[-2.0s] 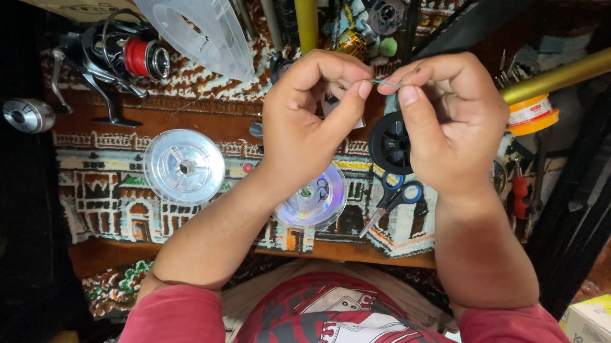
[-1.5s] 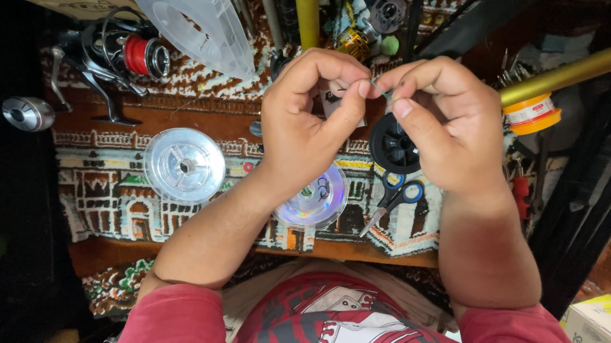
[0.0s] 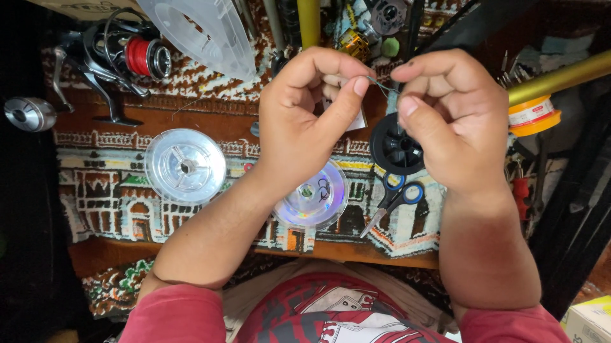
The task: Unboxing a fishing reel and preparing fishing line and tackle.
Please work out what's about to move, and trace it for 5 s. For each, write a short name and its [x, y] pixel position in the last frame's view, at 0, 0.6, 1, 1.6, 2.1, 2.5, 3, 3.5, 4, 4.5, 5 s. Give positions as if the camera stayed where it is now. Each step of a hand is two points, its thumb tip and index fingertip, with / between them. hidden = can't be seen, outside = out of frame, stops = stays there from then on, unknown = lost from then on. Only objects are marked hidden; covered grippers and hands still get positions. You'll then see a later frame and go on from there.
left hand: [362, 88]/[361, 78] [366, 95]/[367, 84] [367, 95]/[367, 89] [365, 90]/[366, 84] [358, 85]/[364, 72] [355, 82]/[362, 70] [362, 82]/[367, 67] [365, 84]/[374, 67] [354, 76]/[361, 68] [379, 100]/[379, 71] [384, 111]/[383, 90]
right hand: [408, 106]/[405, 74] [411, 111]/[410, 98] [408, 110]/[410, 99] [414, 106]/[413, 97] [426, 97]/[416, 92] [413, 108]/[408, 94] [405, 106]/[410, 96] [415, 102]/[416, 93] [401, 111]/[404, 96] [406, 101]/[411, 91] [402, 99]/[408, 92]

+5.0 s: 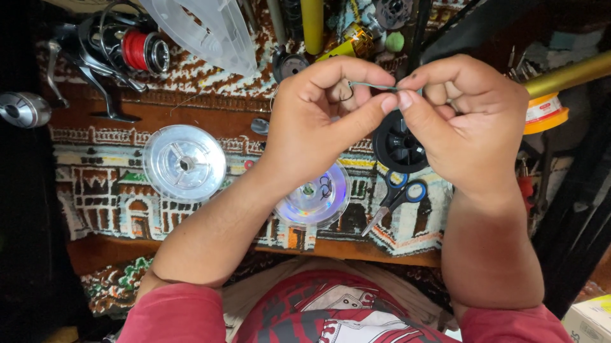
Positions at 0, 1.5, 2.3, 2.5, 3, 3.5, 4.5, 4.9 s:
green braided line with black hook: [382, 87] [387, 91] [387, 89] [388, 89] [387, 90] [398, 78] [405, 73] [401, 71]
left hand: [387, 108]/[387, 87] [386, 101]/[388, 89] [388, 103]/[388, 85] [387, 101]/[385, 87] [388, 103]/[387, 88] [366, 96]/[375, 54] [358, 76]/[357, 57] [354, 71]/[340, 29]
right hand: [405, 96]/[411, 89] [410, 102]/[408, 83] [412, 96]/[417, 86] [418, 95]/[422, 83] [411, 98]/[416, 88] [435, 87]/[437, 79] [454, 85]/[450, 81] [453, 86]/[450, 82]

